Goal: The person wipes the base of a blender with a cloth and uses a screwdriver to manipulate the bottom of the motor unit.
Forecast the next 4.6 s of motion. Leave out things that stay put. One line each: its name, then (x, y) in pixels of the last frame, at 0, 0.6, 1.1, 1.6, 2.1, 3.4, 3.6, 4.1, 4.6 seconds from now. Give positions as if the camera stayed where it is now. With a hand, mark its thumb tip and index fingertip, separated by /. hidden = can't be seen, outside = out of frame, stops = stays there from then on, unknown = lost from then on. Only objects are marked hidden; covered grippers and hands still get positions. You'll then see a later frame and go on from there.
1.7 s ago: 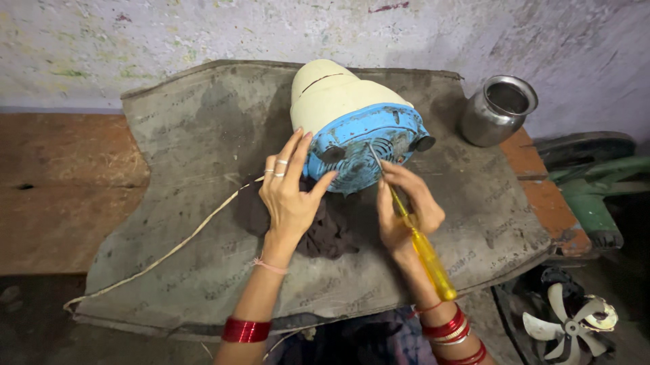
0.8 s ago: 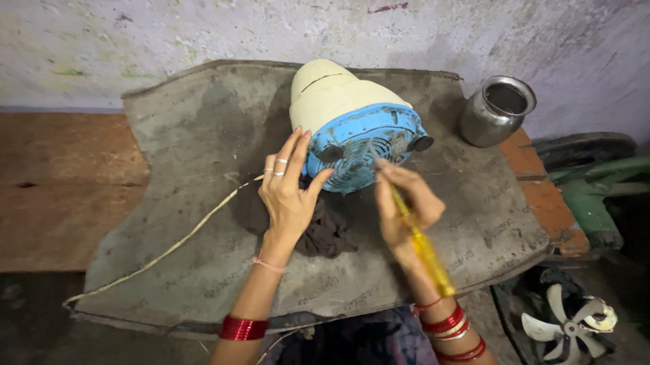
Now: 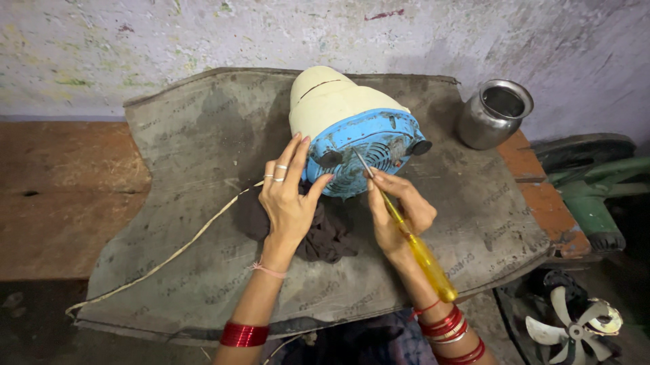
yellow-handled screwdriver: (408, 232) (400, 231) (397, 236) (400, 236) (422, 220) (408, 220) (416, 214) (432, 209) (438, 210)
right hand: (370, 180)/(374, 178) (364, 183)/(370, 181) (362, 184)/(367, 183) (371, 178)/(375, 177) (380, 171)/(386, 165) (368, 172)/(368, 158) (376, 167)/(378, 152) (388, 162)/(392, 150) (399, 159)/(403, 149)

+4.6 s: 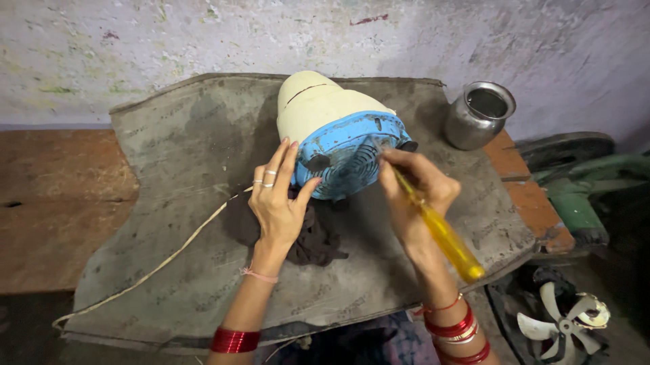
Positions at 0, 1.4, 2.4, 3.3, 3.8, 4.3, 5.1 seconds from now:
cream blender motor unit with blue base: (336, 133) (337, 131) (334, 133) (334, 132) (335, 139) (328, 144) (337, 142)
yellow-handled screwdriver: (425, 211) (428, 203) (410, 211) (459, 197) (440, 192) (472, 233) (483, 228)
left hand: (318, 178)/(294, 143) (318, 178)/(295, 143) (316, 178)/(294, 143) (304, 176)/(284, 148) (316, 152)/(291, 124) (279, 144)/(278, 115) (388, 205)/(374, 140)
right hand: (385, 162)/(389, 152) (382, 159)/(383, 152) (366, 169)/(367, 158) (420, 149)/(424, 137) (415, 159)/(398, 152) (439, 185)/(435, 174) (427, 193)/(426, 190)

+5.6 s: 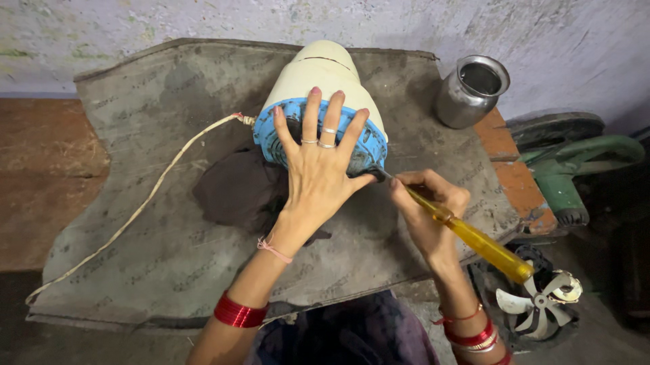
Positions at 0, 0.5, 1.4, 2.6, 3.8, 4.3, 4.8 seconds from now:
cream blender motor unit with blue base: (323, 107) (326, 108) (323, 112) (325, 120) (319, 124) (319, 124) (326, 120)
yellow-handled screwdriver: (450, 220) (448, 223) (463, 224) (453, 184) (349, 271) (479, 183) (465, 209)
left hand: (372, 179)/(366, 112) (374, 180)/(368, 113) (365, 185)/(356, 116) (328, 136)/(309, 98) (258, 191)/(239, 167) (226, 99)/(215, 79) (316, 148)/(304, 81)
right hand: (398, 179)/(401, 179) (404, 177)/(407, 179) (418, 165)/(420, 167) (395, 155)/(396, 152) (308, 247)/(310, 236) (460, 137)/(435, 128) (434, 160)/(429, 151)

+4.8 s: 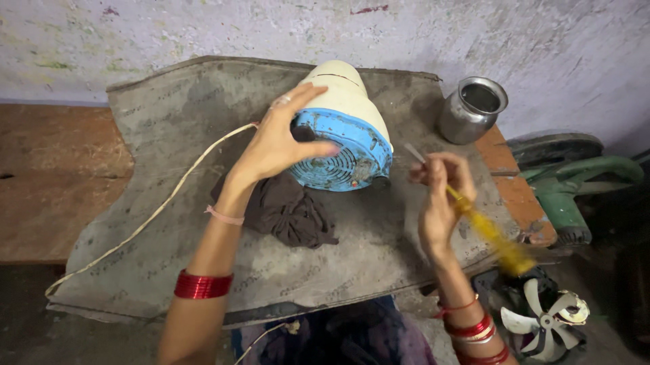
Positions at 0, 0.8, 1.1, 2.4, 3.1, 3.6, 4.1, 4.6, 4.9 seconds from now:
yellow-handled screwdriver: (466, 208) (411, 161) (408, 170) (340, 242) (405, 184) (402, 172) (400, 179) (398, 175) (405, 169)
left hand: (329, 149)/(320, 90) (329, 115)/(302, 81) (322, 132)/(295, 96) (289, 177)/(298, 173) (324, 133)/(303, 102) (319, 140)/(306, 106) (318, 140)/(305, 107) (315, 139)/(305, 107) (313, 142)/(307, 106)
right hand: (437, 162)/(433, 155) (396, 139)/(406, 120) (390, 150)/(401, 124) (364, 255)/(340, 249) (415, 211)/(418, 179) (417, 202)/(416, 168) (411, 203)/(413, 174) (409, 201)/(411, 170) (416, 196)/(409, 168)

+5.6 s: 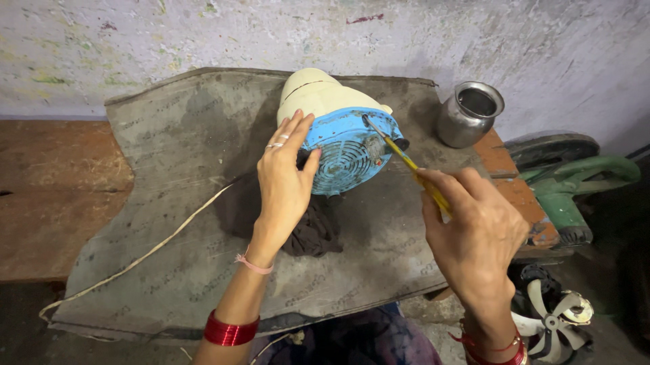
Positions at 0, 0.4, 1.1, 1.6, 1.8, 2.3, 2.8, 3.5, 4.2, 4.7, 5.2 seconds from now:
cream blender motor unit with blue base: (334, 129) (335, 130) (338, 129) (331, 107) (338, 93) (333, 129) (336, 145) (316, 116) (324, 114) (317, 110) (321, 108)
yellow-handled screwdriver: (414, 169) (431, 175) (417, 133) (413, 118) (401, 97) (368, 65) (380, 103) (367, 100) (437, 169) (403, 158) (411, 150)
left hand: (317, 150)/(310, 117) (319, 154)/(306, 122) (286, 91)/(307, 106) (301, 80)/(295, 73) (341, 112)/(267, 18) (321, 176)/(300, 95) (374, 214)/(347, 135) (311, 125)/(309, 79) (294, 85)/(309, 64) (308, 94)/(306, 61) (312, 98)/(306, 62)
right hand: (425, 190)/(421, 171) (445, 195)/(442, 171) (423, 133)/(404, 140) (425, 119)/(399, 132) (409, 103)/(386, 113) (375, 135)/(374, 116) (375, 127)/(371, 122) (363, 111)/(364, 92) (458, 191)/(457, 161) (417, 174)/(419, 156) (423, 163)/(428, 153)

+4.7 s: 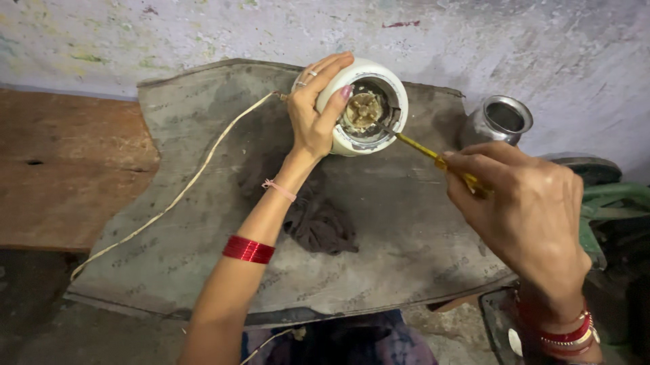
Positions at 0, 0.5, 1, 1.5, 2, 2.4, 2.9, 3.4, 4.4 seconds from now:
cream blender motor unit with blue base: (353, 107) (356, 106) (358, 105) (352, 102) (353, 96) (351, 98) (351, 94) stops
yellow-handled screwdriver: (437, 158) (444, 152) (441, 142) (443, 126) (431, 123) (440, 127) (435, 118) (427, 122) (446, 115)
left hand: (347, 91)/(348, 60) (350, 95)/(347, 61) (351, 81)/(350, 50) (356, 60)/(354, 44) (356, 49)/(363, 38) (365, 45)/(359, 38) (366, 41)/(360, 33) (365, 34)/(359, 27) (363, 54)/(362, 26)
right hand: (449, 175)/(453, 157) (455, 165)/(461, 156) (451, 156)/(457, 137) (456, 134)/(462, 121) (453, 131)/(462, 133) (458, 139)/(482, 151) (460, 121)/(479, 133) (440, 131)/(444, 127) (460, 125)/(467, 122)

